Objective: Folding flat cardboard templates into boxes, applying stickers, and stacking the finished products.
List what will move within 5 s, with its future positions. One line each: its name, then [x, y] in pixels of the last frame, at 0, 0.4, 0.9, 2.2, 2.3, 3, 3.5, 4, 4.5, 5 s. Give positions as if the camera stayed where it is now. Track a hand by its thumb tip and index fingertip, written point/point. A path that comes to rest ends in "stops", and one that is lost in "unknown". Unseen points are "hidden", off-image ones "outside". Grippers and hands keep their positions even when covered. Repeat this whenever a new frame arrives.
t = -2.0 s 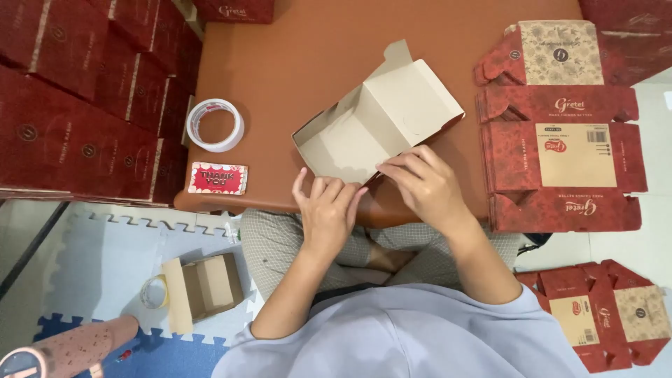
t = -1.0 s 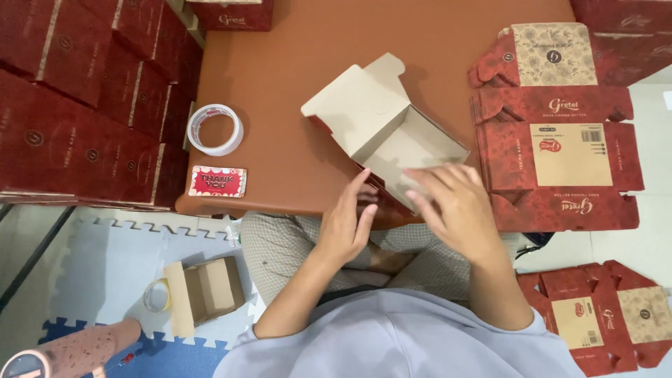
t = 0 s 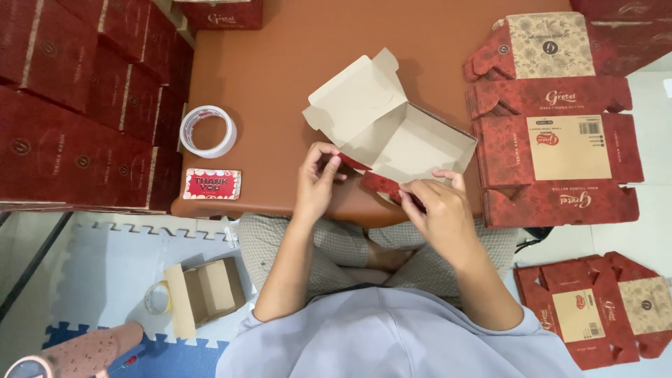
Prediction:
red cardboard box with floral lid: [391, 134] [392, 129] [388, 131] [379, 119] stops
left hand: [337, 155]/[340, 156] [364, 164]/[365, 165] [358, 160]/[358, 161] [350, 154]/[355, 144] [341, 154]/[353, 141] [338, 192]/[335, 166] [207, 200]/[201, 183] [207, 197]/[205, 191] [202, 199]/[200, 192] [212, 179]/[220, 169]
right hand: [404, 191]/[404, 191] [399, 186]/[399, 185] [387, 182]/[383, 183] [361, 197]/[360, 165] [387, 193]/[387, 158] [401, 187]/[398, 171] [227, 201]/[212, 181] [235, 195]/[232, 192] [231, 183]/[233, 186] [234, 179]/[227, 175]

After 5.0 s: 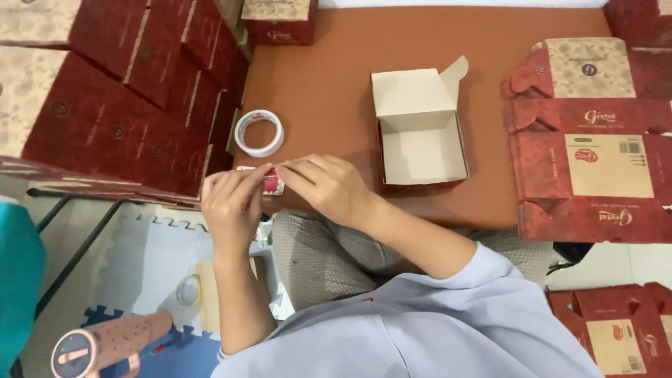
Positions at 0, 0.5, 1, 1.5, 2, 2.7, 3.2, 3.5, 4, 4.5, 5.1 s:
red cardboard box with floral lid: [419, 132] [419, 132] [419, 132] [426, 119] [427, 145] [424, 150] stops
red thank-you sticker: [269, 171] [425, 146] [416, 145] [425, 141] [425, 141] hidden hidden hidden hidden hidden hidden
left hand: [261, 174]/[271, 166] [408, 134]/[408, 148] [394, 146]/[394, 156] [392, 82]/[385, 50] [378, 146]/[374, 116] [373, 162]/[366, 122] [382, 169]/[373, 129] [383, 169]/[384, 126] [384, 184]/[397, 157] [398, 190]/[387, 162] [394, 188]/[389, 175]
right hand: [286, 175]/[279, 170] [436, 142]/[441, 147] [419, 149]/[432, 154] [482, 65]/[494, 26] [481, 141]/[489, 115] [469, 157]/[465, 123] [473, 156]/[469, 124] [475, 163]/[471, 128] [477, 172]/[466, 148] [466, 178]/[472, 165] [464, 180]/[468, 172]

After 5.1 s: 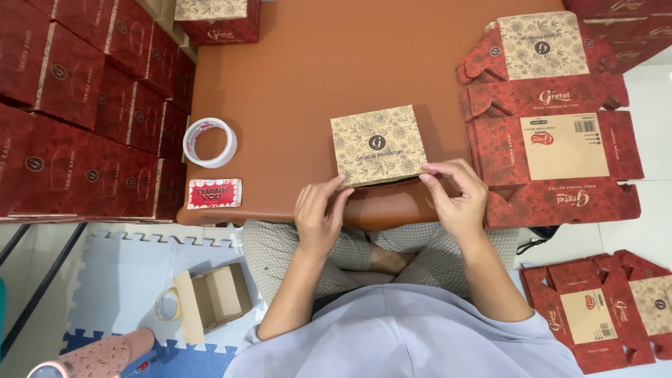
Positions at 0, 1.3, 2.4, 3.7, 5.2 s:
red cardboard box with floral lid: [378, 147] [379, 151] [307, 30] [287, 2] [305, 16]
left hand: [351, 189]/[344, 177] [344, 183]/[346, 181] [300, 78]/[272, 51] [296, 64]/[255, 25] [402, 158]/[391, 127]
right hand: [420, 174]/[422, 167] [428, 177]/[421, 179] [349, 83]/[340, 42] [324, 61]/[321, 11] [512, 243]/[514, 218]

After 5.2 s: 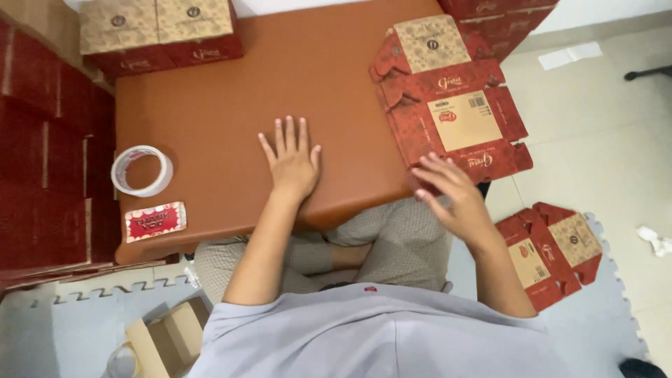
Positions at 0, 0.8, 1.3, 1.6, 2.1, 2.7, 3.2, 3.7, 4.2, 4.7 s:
flat red cardboard box template: [454, 101] [454, 101] [455, 97] [496, 90] [333, 115] [292, 135] [294, 138] [295, 139] [313, 162] [306, 165]
left hand: [318, 149]/[302, 123] [413, 186]/[391, 147] [418, 184]/[396, 146] [420, 185]/[395, 135] [322, 198]/[327, 182] [262, 205]/[255, 198] [259, 195]/[259, 181] [247, 197]/[259, 181] [256, 236]/[272, 213] [250, 187]/[229, 176]
right hand: [418, 193]/[413, 171] [432, 191]/[430, 164] [479, 163]/[465, 143] [517, 105]/[521, 82] [373, 172]/[400, 146] [358, 176]/[355, 170] [327, 180]/[319, 160] [280, 228]/[274, 181] [375, 217]/[349, 193] [357, 166]/[374, 129]

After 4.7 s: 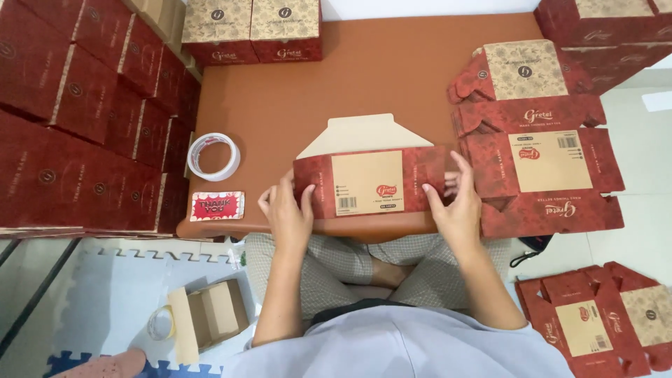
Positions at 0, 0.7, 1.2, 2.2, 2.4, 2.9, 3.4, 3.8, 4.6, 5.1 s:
flat red cardboard box template: [370, 173] [372, 175] [368, 175] [361, 175] [363, 173] [367, 171] [364, 186] stops
left hand: [314, 186]/[297, 172] [313, 186]/[300, 165] [315, 185]/[301, 164] [366, 180]/[355, 149] [356, 167]/[343, 138] [358, 165]/[346, 136] [359, 180]/[357, 151] [357, 182]/[367, 158] [366, 186]/[366, 158] [366, 183]/[368, 157]
right hand: [425, 188]/[454, 154] [329, 209]/[322, 173] [405, 187]/[412, 152] [402, 216]/[398, 193] [408, 205]/[403, 192] [400, 189]/[409, 176] [399, 217]/[406, 183] [383, 167]/[386, 143] [395, 178]/[394, 155] [395, 194]/[397, 164]

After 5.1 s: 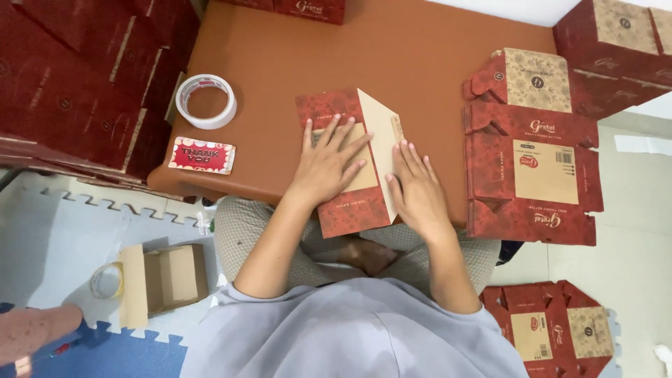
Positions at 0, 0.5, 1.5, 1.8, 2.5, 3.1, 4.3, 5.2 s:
flat red cardboard box template: [357, 162] [366, 159] [358, 152] [360, 150] [359, 148] [357, 148] [375, 108] [384, 118]
left hand: [363, 162]/[369, 137] [390, 184]/[377, 166] [326, 161]/[330, 134] [327, 156]/[330, 128] [323, 154]/[325, 128] [320, 155]/[326, 130] [359, 185]/[352, 134] [359, 197]/[357, 191]
right hand: [389, 178]/[397, 149] [426, 173]/[432, 156] [369, 141]/[378, 107] [380, 107]/[392, 74] [371, 180]/[368, 144] [350, 149]/[374, 109] [407, 154]/[404, 127] [420, 204]/[408, 189]

